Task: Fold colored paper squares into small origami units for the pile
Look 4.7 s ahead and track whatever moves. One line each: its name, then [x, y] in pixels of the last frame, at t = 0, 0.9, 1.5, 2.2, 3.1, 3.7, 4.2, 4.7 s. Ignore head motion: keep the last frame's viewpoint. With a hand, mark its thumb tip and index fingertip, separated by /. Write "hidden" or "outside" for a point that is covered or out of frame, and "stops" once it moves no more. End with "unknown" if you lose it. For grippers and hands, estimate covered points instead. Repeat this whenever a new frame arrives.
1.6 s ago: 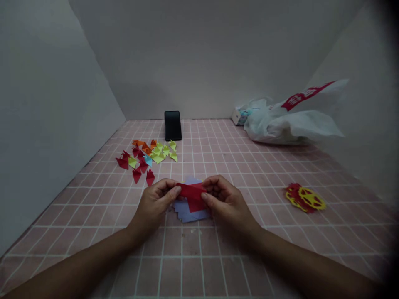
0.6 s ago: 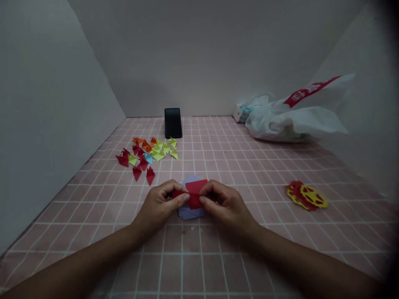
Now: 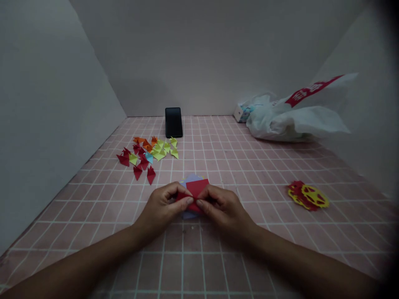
red paper sheet being folded: [194, 204] [194, 200] [194, 199] [203, 181] [202, 182] stops
left hand: [191, 198]/[190, 204] [191, 200]/[191, 208] [188, 198]/[191, 203] [148, 161]/[146, 152] [154, 166]/[146, 149] [148, 158]/[146, 146] [151, 178]/[153, 171] [151, 177]/[152, 174]
right hand: [198, 202]/[201, 210] [196, 204]/[196, 211] [198, 201]/[195, 207] [206, 185]/[208, 194] [205, 187]/[208, 195] stops

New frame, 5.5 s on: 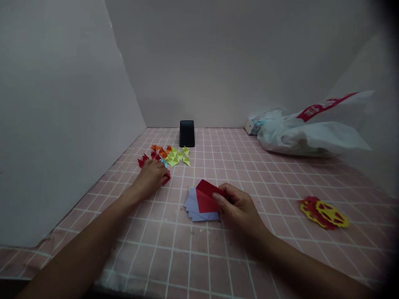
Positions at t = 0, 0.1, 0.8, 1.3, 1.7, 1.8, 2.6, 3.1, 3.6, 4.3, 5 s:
red paper sheet being folded: [209, 190] [209, 190] [211, 187] [205, 195] [204, 197] [204, 197] [202, 207] [203, 203] [204, 204] [200, 211] [197, 210]
left hand: [167, 175]/[167, 180] [167, 171]/[167, 176] [168, 171]/[171, 166] [201, 193]/[195, 200] [201, 198]/[193, 204] [202, 201]/[195, 206] [205, 204]/[202, 208] [200, 198]/[192, 202] [203, 202]/[198, 212] [203, 204]/[197, 214] [201, 202]/[201, 207]
right hand: [212, 194]/[214, 201] [212, 194]/[213, 201] [213, 191]/[215, 198] [206, 199]/[205, 201] [213, 192]/[216, 200] [211, 194]/[215, 203] [205, 208]/[209, 218] [211, 194]/[216, 204] [208, 201]/[209, 201] [210, 204]/[207, 202] [212, 208]/[203, 209]

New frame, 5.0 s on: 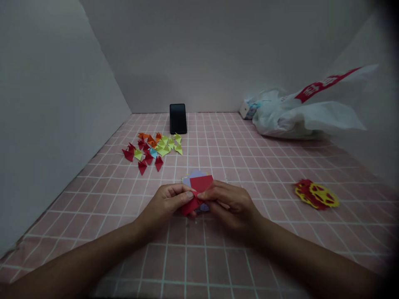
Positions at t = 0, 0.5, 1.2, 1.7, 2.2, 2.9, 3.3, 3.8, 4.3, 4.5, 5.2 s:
red paper sheet being folded: [192, 204] [191, 204] [194, 199] [194, 200] [194, 201] [192, 204] [194, 203] [193, 204] [196, 197] stops
left hand: [196, 195]/[196, 200] [196, 190]/[193, 202] [194, 190]/[192, 199] [193, 194]/[196, 191] [192, 194]/[202, 192] [195, 193]/[194, 196] [198, 194]/[195, 203] [196, 196]/[193, 204] [194, 190]/[196, 187] [192, 192]/[193, 187] [194, 189]/[197, 192]
right hand: [208, 201]/[199, 203] [207, 199]/[201, 204] [206, 192]/[208, 197] [204, 195]/[210, 197] [205, 195]/[210, 197] [203, 195]/[208, 198] [202, 199]/[207, 200] [202, 193]/[205, 204] [205, 189]/[209, 197] stops

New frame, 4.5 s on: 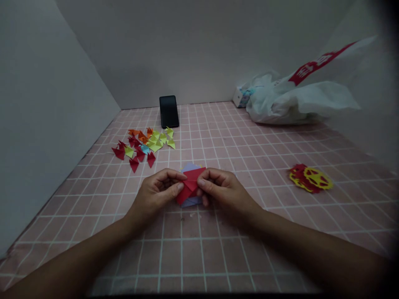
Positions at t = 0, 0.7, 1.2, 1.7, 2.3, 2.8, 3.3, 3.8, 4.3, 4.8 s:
red paper sheet being folded: [188, 189] [187, 191] [187, 193] [188, 200] [189, 198] [192, 193] [189, 199] stops
left hand: [184, 186]/[185, 180] [185, 183]/[188, 186] [184, 185]/[184, 191] [187, 189]/[186, 199] [188, 193]/[192, 194] [190, 192]/[189, 190] [186, 191]/[184, 190] [190, 196]/[186, 193] [190, 195]/[187, 193] [186, 193]/[184, 191]
right hand: [196, 181]/[201, 190] [196, 183]/[201, 191] [193, 187]/[198, 195] [193, 191]/[197, 205] [191, 190]/[199, 200] [193, 191]/[196, 197] [197, 193]/[194, 190] [196, 197]/[195, 194] [195, 196]/[193, 194] [199, 193]/[195, 194]

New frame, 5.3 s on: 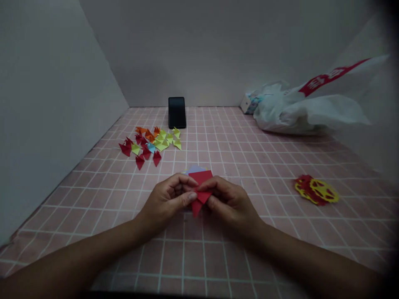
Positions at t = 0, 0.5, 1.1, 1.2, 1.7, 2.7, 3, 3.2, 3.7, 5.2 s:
red paper sheet being folded: [199, 200] [197, 205] [198, 209] [198, 210] [196, 204] [194, 197] [194, 195] [194, 193] [193, 197] [192, 193]
left hand: [198, 196]/[197, 189] [196, 198]/[194, 195] [199, 202]/[194, 198] [198, 202]/[193, 198] [195, 193]/[196, 189] [195, 188]/[188, 195] [192, 188]/[184, 193] [190, 186]/[183, 191] [195, 188]/[188, 193] [190, 182]/[183, 192]
right hand: [202, 198]/[197, 193] [201, 198]/[198, 195] [201, 202]/[199, 201] [202, 203]/[199, 200] [204, 201]/[204, 204] [201, 193]/[199, 187] [200, 191]/[202, 194] [201, 189]/[199, 190] [204, 194]/[198, 199] [201, 191]/[200, 190]

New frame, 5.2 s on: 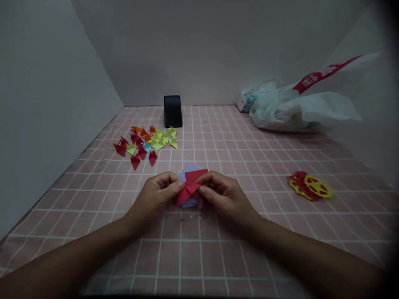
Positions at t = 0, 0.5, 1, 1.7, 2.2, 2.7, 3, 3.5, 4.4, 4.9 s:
red paper sheet being folded: [188, 192] [188, 196] [189, 196] [190, 198] [190, 198] [193, 200] [196, 200] [196, 192] [193, 185] [194, 186]
left hand: [186, 181]/[180, 191] [189, 186]/[183, 194] [189, 186]/[184, 196] [191, 189]/[186, 198] [190, 190]/[186, 199] [194, 192]/[187, 202] [195, 193]/[189, 201] [193, 187]/[189, 195] stops
right hand: [197, 190]/[196, 189] [195, 187]/[199, 198] [194, 190]/[200, 201] [196, 188]/[201, 203] [193, 191]/[200, 200] [195, 191]/[203, 204] [194, 189]/[200, 198] [197, 186]/[202, 197] [196, 188]/[195, 196] [196, 189]/[195, 197]

